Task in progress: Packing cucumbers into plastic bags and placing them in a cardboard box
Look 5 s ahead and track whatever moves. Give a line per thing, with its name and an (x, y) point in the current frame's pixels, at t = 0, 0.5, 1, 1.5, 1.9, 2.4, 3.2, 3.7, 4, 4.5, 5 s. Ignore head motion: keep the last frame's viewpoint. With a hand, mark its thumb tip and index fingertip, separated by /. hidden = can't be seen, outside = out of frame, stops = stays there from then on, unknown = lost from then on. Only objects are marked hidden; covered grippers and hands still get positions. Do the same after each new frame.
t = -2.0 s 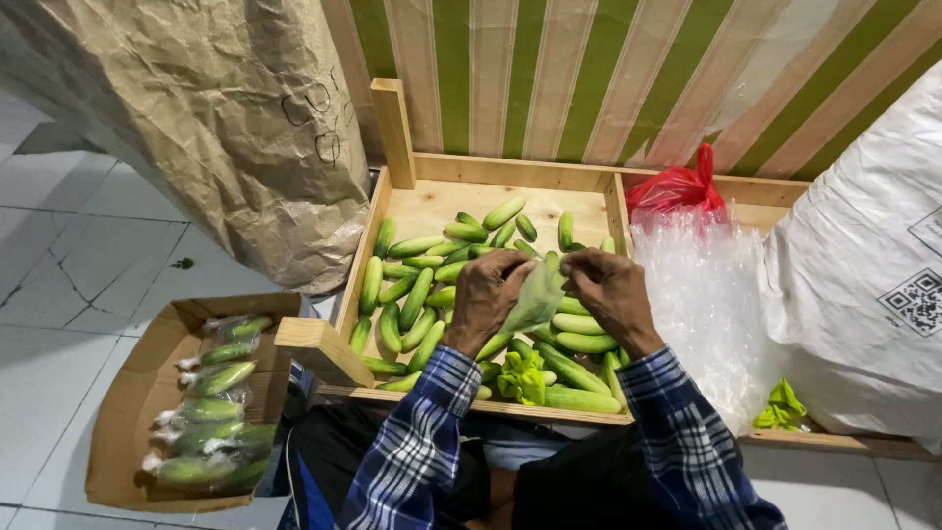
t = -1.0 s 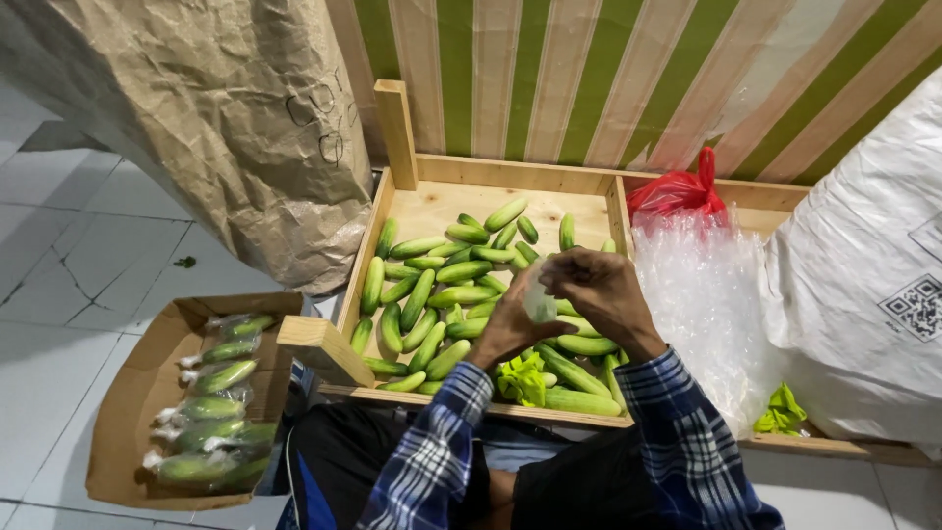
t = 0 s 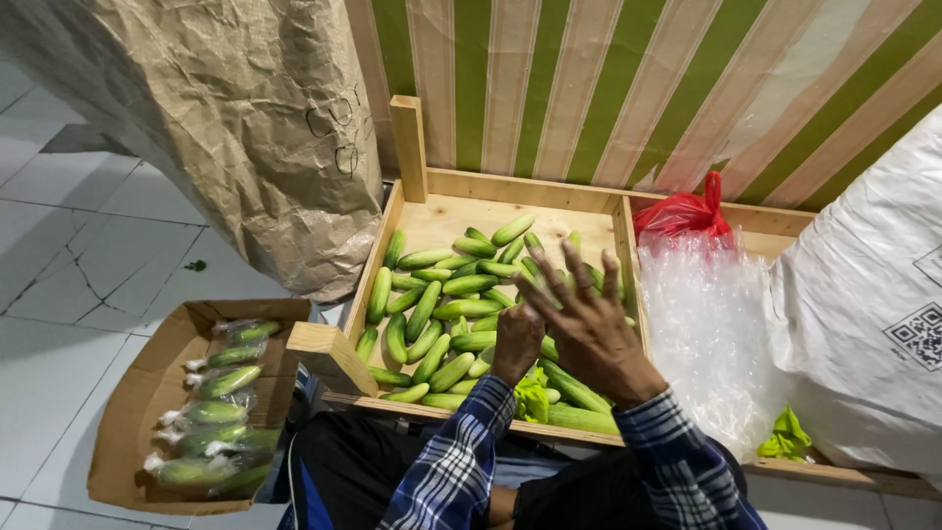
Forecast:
cucumber in clear plastic bag: (538, 317) (541, 326) (536, 330) (538, 331) (539, 332) (544, 308) hidden hidden (543, 330) (534, 347) hidden
left hand: (538, 318)/(536, 328) (549, 320)/(542, 330) (550, 321)/(528, 296) (543, 314)/(542, 314) (561, 326)/(542, 295) (542, 308)/(547, 310) (544, 320)/(551, 328) (539, 318)/(545, 329) (531, 310)/(526, 316) (533, 325)/(534, 336) (517, 355)/(518, 354)
right hand: (565, 316)/(513, 274) (584, 324)/(557, 308) (559, 306)/(552, 320) (562, 322)/(534, 281) (563, 310)/(556, 307) (560, 315)/(555, 285) (543, 309)/(539, 297) (545, 313)/(541, 301) (550, 302)/(553, 297) (540, 357)/(540, 351) (521, 370)/(520, 362)

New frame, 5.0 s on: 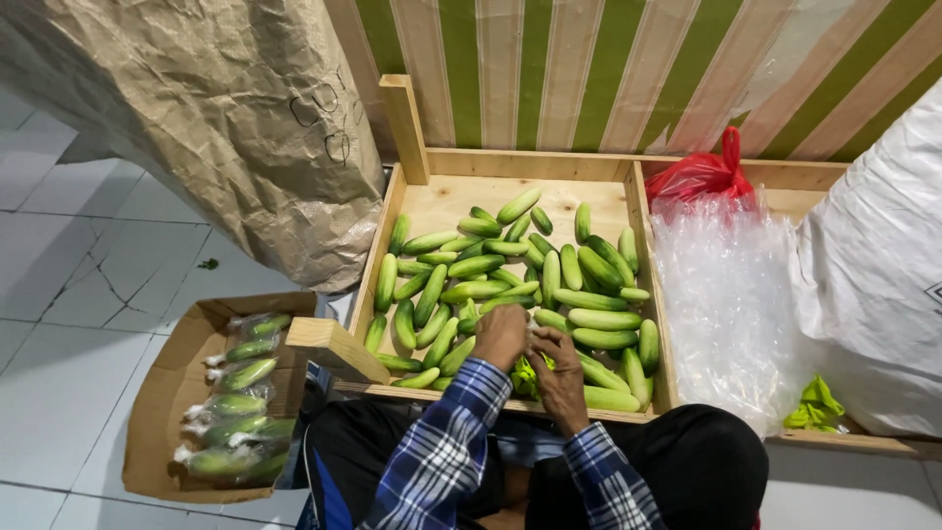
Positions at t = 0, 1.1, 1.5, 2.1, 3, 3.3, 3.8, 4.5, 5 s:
left hand: (524, 334)/(525, 333) (522, 322)/(533, 311) (526, 319)/(526, 308) (530, 316)/(525, 309) (521, 309)/(527, 306) (529, 310)/(535, 306) (539, 311)/(540, 305) (521, 298)/(527, 304) (530, 300)/(523, 300)
right hand: (526, 350)/(524, 342) (543, 311)/(535, 308) (536, 310)/(548, 302) (529, 326)/(532, 308) (536, 317)/(533, 313) (548, 322)/(543, 313) (548, 310)/(538, 301) (540, 317)/(544, 295) (538, 314)/(538, 294)

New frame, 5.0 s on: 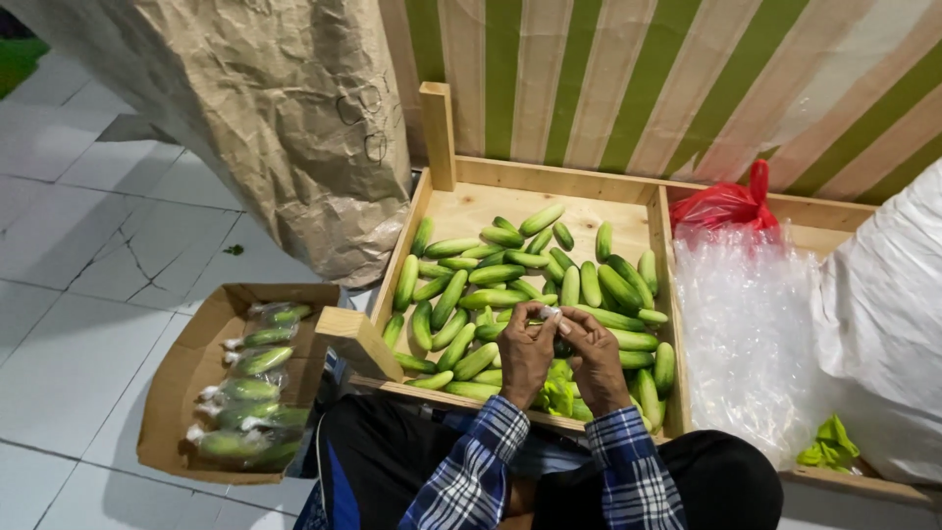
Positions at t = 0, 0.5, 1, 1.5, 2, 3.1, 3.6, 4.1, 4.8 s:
cucumber in clear plastic bag: (555, 328) (540, 319) (412, 297) (274, 347) (277, 379) (291, 400) (288, 396) (276, 389) (276, 389)
left hand: (555, 311)/(547, 311) (520, 286)/(514, 291) (345, 269)/(340, 279) (186, 349)/(187, 356) (239, 388)/(219, 383) (262, 405)/(268, 403) (268, 408)/(265, 394) (335, 385)/(336, 386) (502, 330)/(490, 349)
right hand: (560, 326)/(561, 306) (523, 345)/(526, 307) (431, 308)/(427, 301) (289, 370)/(300, 354) (286, 395)/(305, 364) (297, 410)/(314, 411) (298, 405)/(309, 396) (371, 403)/(379, 405) (549, 315)/(541, 311)

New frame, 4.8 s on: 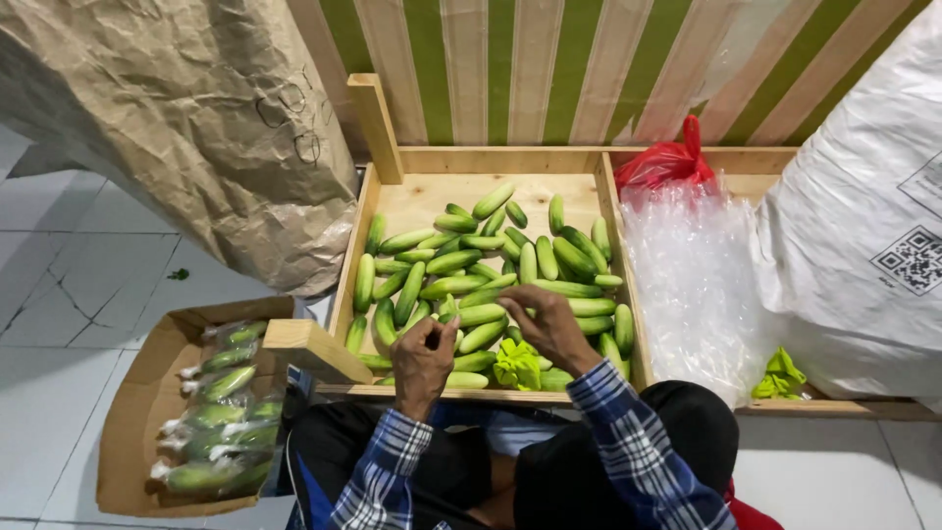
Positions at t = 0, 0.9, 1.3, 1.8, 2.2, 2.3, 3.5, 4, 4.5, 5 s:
lime green cloth: (517, 364) (517, 364) (517, 364) (517, 364) (517, 364) (517, 364) (517, 364) (512, 367) (544, 296) (473, 357)
pale green cucumber: (483, 337) (483, 337) (482, 346) (482, 359) (473, 358) (472, 357) (499, 320) (474, 318) (464, 314) (487, 304)
left hand: (456, 320)/(447, 340) (484, 328)/(489, 321) (486, 343)/(487, 328) (477, 343)/(483, 341) (473, 332)/(479, 333) (474, 334)/(480, 332) (505, 315)/(499, 295) (462, 297)/(466, 279) (447, 293)/(460, 273) (467, 307)/(480, 285)
right hand: (500, 297)/(492, 295) (511, 313)/(501, 308) (492, 331)/(485, 320) (491, 364)/(490, 352) (490, 352)/(485, 349) (487, 350)/(484, 349) (511, 279)/(509, 308) (522, 360)/(530, 351) (551, 298)/(554, 289) (493, 366)/(465, 344)

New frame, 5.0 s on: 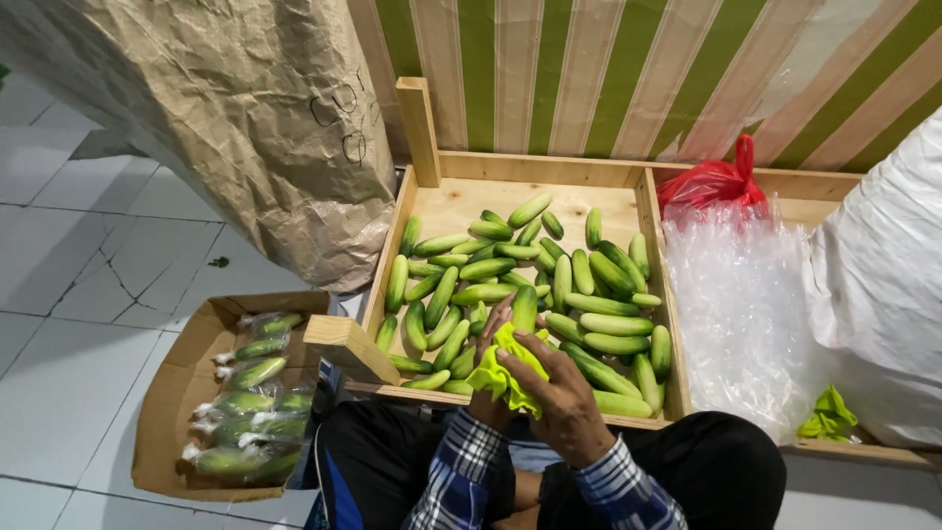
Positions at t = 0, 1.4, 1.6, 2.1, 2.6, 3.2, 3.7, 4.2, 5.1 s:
lime green cloth: (508, 370) (578, 274) (549, 290) (540, 295) (544, 307) (530, 345) (538, 329) (558, 316) (528, 355)
left hand: (502, 318)/(516, 296) (509, 289)/(528, 277) (518, 294)/(529, 276) (520, 298)/(530, 281) (509, 288)/(519, 268) (552, 312)/(551, 280) (522, 292)/(535, 284) (525, 297)/(535, 276) (516, 286)/(526, 272)
right hand: (527, 380)/(502, 356) (567, 269)/(571, 242) (557, 301)/(546, 267) (539, 303)/(538, 278) (546, 322)/(549, 292) (531, 357)/(531, 328) (540, 340)/(540, 314) (564, 328)/(563, 305) (534, 371)/(528, 342)

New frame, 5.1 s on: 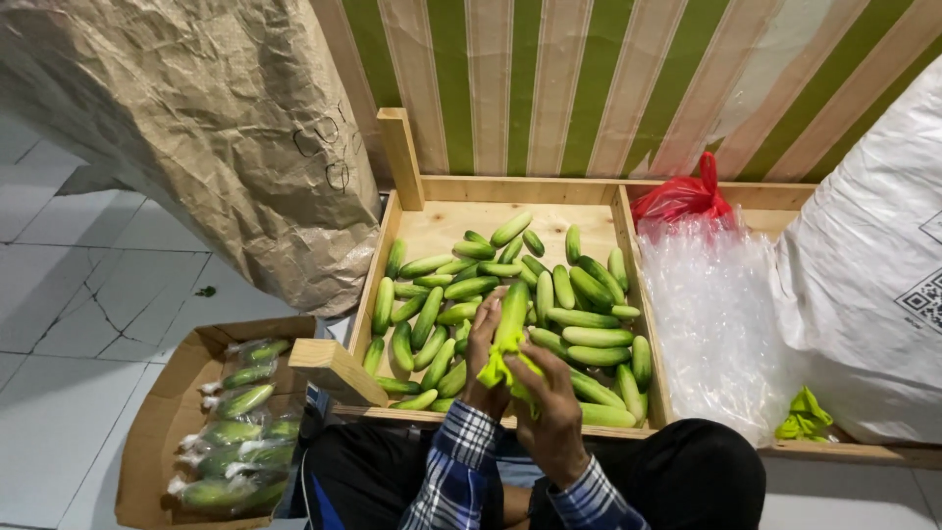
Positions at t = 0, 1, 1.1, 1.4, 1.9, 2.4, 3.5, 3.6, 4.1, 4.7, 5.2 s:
lime green cloth: (508, 370) (513, 355) (513, 364) (533, 315) (536, 298) (526, 322) (510, 356) (511, 366) (546, 296) (591, 410) (588, 445)
pale green cucumber: (511, 322) (514, 315) (515, 317) (519, 335) (519, 336) (518, 335) (515, 316) (516, 320) (534, 349) (500, 339) (494, 342)
left hand: (498, 304)/(508, 290) (503, 301)/(514, 303) (503, 300)/(512, 301) (508, 310)/(517, 303) (506, 303)/(524, 296) (505, 296)/(526, 297) (498, 303)/(510, 289) (497, 305)/(509, 286) (521, 315)/(526, 296) (491, 311)/(503, 299) (487, 314)/(499, 303)
right hand: (517, 385)/(510, 357) (524, 373)/(521, 343) (518, 390)/(513, 361) (542, 332)/(538, 298) (546, 314)/(541, 282) (541, 357)/(532, 318) (521, 385)/(516, 355) (520, 392)/(516, 366) (556, 316)/(551, 281) (581, 392)/(577, 385) (573, 452)/(575, 433)

